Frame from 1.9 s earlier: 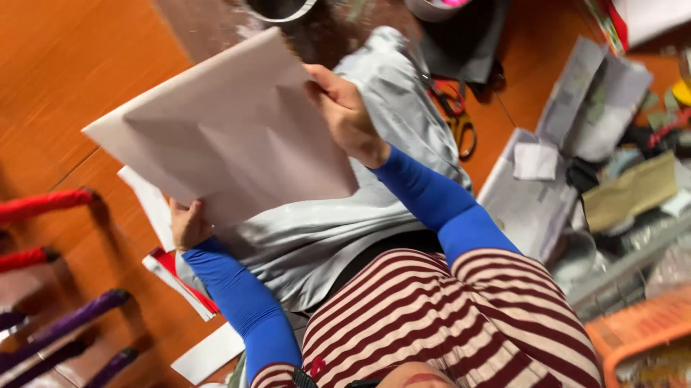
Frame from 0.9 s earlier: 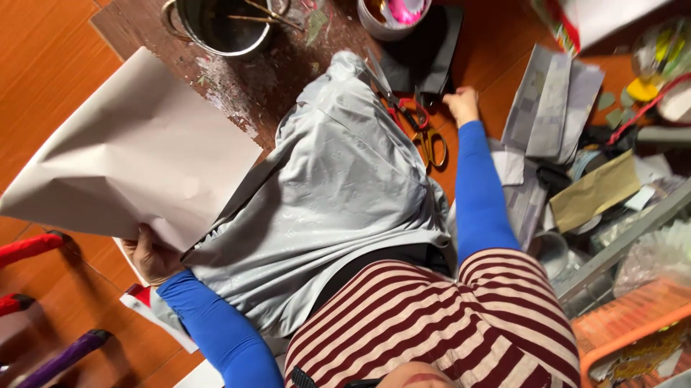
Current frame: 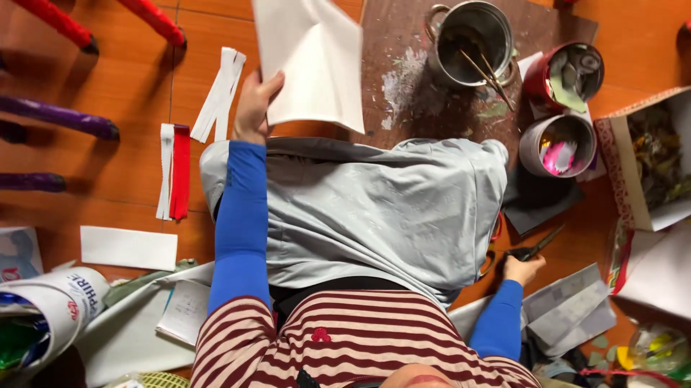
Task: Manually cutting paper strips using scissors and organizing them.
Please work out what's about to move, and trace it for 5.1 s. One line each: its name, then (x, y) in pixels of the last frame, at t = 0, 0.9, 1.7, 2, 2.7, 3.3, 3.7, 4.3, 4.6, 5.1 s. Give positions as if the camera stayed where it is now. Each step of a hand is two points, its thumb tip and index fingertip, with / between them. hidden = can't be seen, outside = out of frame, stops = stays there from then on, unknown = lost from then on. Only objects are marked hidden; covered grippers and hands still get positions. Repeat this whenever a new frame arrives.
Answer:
large folded white paper sheet: (311, 63) (294, 42) (280, 31) (280, 37) (281, 41) (283, 25) (289, 24) (291, 25) (283, 19) (274, 21)
black-handled pinking shears: (533, 249) (334, 105) (276, 55) (284, 45) (293, 45) (290, 32) (294, 19) (303, 12) outside outside
left hand: (279, 70)/(283, 61) (230, 63)/(245, 61) (288, 50)/(290, 52) (291, 52)/(293, 52) (293, 57)/(296, 60) (294, 56)/(297, 56) (298, 59)/(300, 66) (302, 59)/(303, 64) (299, 54)/(299, 55) (298, 53)/(298, 52)
right hand: (516, 249)/(541, 251) (353, 135)/(352, 113) (318, 109)/(315, 116) (302, 96)/(309, 95) (297, 91)/(310, 86) (292, 68)/(295, 72) (297, 50)/(300, 61) (299, 33)/(308, 46) (300, 10)/(310, 27) (298, 2)/(308, 13)

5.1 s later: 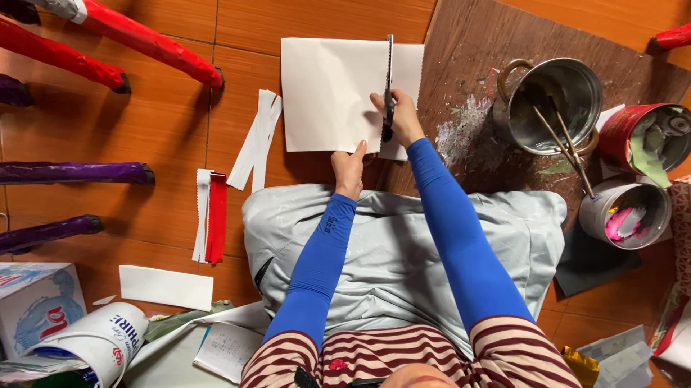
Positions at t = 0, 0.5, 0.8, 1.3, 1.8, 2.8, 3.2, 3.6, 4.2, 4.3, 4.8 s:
large folded white paper sheet: (335, 95) (317, 80) (304, 107) stops
black-handled pinking shears: (389, 93) (457, 119) (455, 109) (458, 133) (443, 125) (392, 300) (390, 299) (393, 305) (396, 315) (392, 314) (399, 303)
stack of white-and-gold zigzag paper strips: (406, 81) (406, 81) (406, 81) (398, 112) (373, 149) (345, 306) (344, 320) (359, 327) (377, 385) outside (382, 378)
left hand: (366, 140)/(365, 137) (353, 123)/(359, 122) (374, 136)/(379, 137) (382, 132)/(383, 129) (376, 132)/(374, 119) (354, 244)/(322, 208) (353, 260)/(316, 220) (370, 274)/(331, 230) (373, 302)/(354, 270) (370, 301)/(350, 271) (378, 285)/(349, 248)
right hand: (372, 95)/(378, 100) (449, 145)/(468, 121) (440, 136)/(444, 122) (413, 136)/(408, 136) (443, 156)/(458, 126) (377, 342)/(377, 271) (374, 332)/(376, 280) (374, 337)/(374, 284) (376, 347)/(376, 293) (373, 343)/(375, 295) (378, 334)/(380, 279)

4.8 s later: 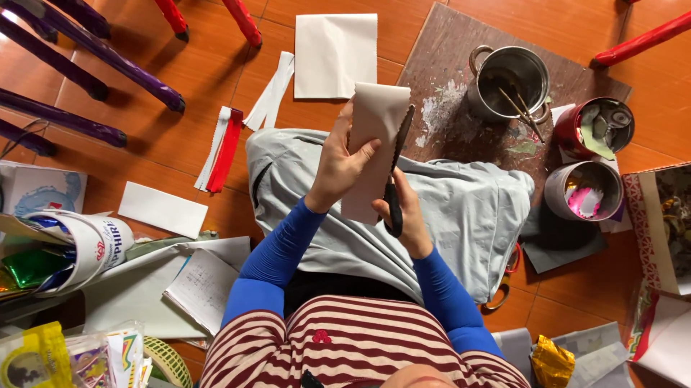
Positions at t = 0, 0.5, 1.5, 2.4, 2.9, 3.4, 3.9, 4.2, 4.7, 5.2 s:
black-handled pinking shears: (394, 175) (404, 160) (416, 161) (412, 195) (397, 193) (392, 196) (400, 166) (422, 131) (443, 112) (443, 112)
stack of white-and-gold zigzag paper strips: (374, 149) (375, 156) (367, 145) (364, 153) (373, 161) (378, 163) (381, 152) (371, 121) (369, 128) (381, 128)
left hand: (378, 142)/(359, 95) (381, 150)/(366, 106) (360, 144)/(355, 104) (351, 154)/(366, 114) (365, 163)/(386, 129) (368, 164)/(389, 135) (367, 157)/(393, 130) (364, 110)/(370, 87) (367, 112)/(373, 91) (384, 120)/(404, 122)
right hand: (369, 203)/(379, 165) (377, 191)/(385, 153) (397, 198)/(404, 157) (447, 238)/(394, 202) (428, 241)/(389, 200) (420, 243)/(392, 206) (412, 210)/(406, 178) (425, 154)/(436, 129) (410, 136)/(406, 130) (390, 148)/(395, 133)

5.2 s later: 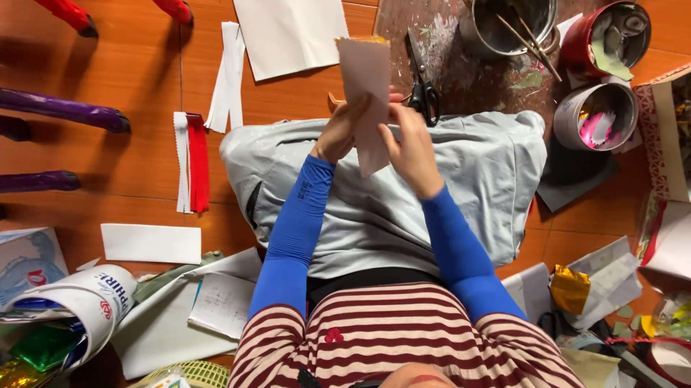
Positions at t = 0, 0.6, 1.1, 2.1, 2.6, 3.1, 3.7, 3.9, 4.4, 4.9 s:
stack of white-and-gold zigzag paper strips: (367, 102) (369, 129) (381, 137) (376, 132) (372, 130) (381, 131) (368, 127) (375, 124) stops
left hand: (370, 97)/(391, 91) (374, 123)/(380, 120) (381, 129)/(388, 130) (367, 125)/(369, 119) (372, 124)/(371, 117) (379, 127)/(379, 123) (363, 117)/(368, 113) (372, 118)/(377, 115) (368, 116)/(377, 130) (367, 121)/(369, 112)
right hand: (383, 126)/(384, 106) (409, 178)/(412, 188) (396, 133)/(395, 137) (413, 124)/(410, 127) (432, 128)/(425, 116) (398, 130)/(405, 130) (449, 118)/(458, 96) (392, 129)/(398, 120) (400, 131)/(397, 125) (436, 121)/(432, 114)

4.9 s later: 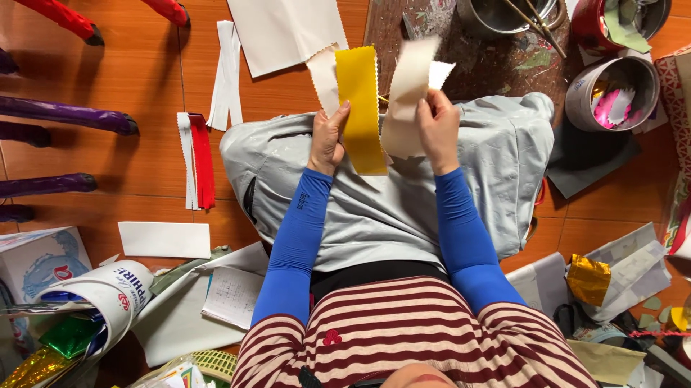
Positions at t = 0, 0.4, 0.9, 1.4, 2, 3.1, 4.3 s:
stack of white-and-gold zigzag paper strips: (358, 108) (363, 98) (367, 97) (353, 110) (356, 104) (369, 107) (339, 151)
single shiny gold strip: hidden hidden hidden hidden hidden (340, 78) (318, 101)
left hand: (348, 102)/(350, 93) (342, 99)/(360, 114) (364, 108)/(365, 104) (340, 103)/(346, 97) (342, 102)/(353, 103) (360, 109)/(362, 103) (314, 118)/(352, 111)
right hand: (421, 100)/(417, 92) (356, 122)/(371, 107) (370, 114)/(377, 115) (414, 98)/(429, 78) (415, 96)/(417, 96) (378, 116)/(385, 116) (355, 189)/(361, 139)

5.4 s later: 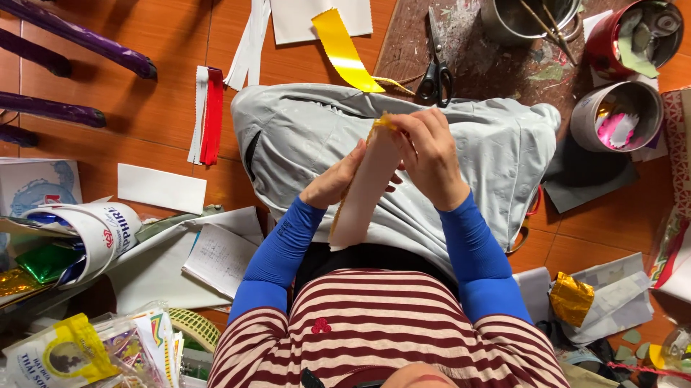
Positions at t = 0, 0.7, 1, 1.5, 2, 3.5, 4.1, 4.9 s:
stack of white-and-gold zigzag paper strips: (365, 181) (371, 180) (367, 176) (363, 165) (365, 173) (362, 163) (370, 181) (423, 147)
left hand: (360, 140)/(397, 150) (358, 141)/(394, 149) (363, 144)/(396, 148) (355, 139)/(387, 139) (362, 135)/(393, 139) (378, 150)/(399, 144) (399, 160)/(415, 155) (363, 167)/(378, 154)
right hand: (394, 132)/(393, 119) (401, 127)/(402, 118) (398, 125)/(400, 115) (400, 142)/(399, 137) (390, 125)/(392, 116) (397, 123)/(393, 102) (398, 148)/(392, 104) (491, 127)/(476, 132)

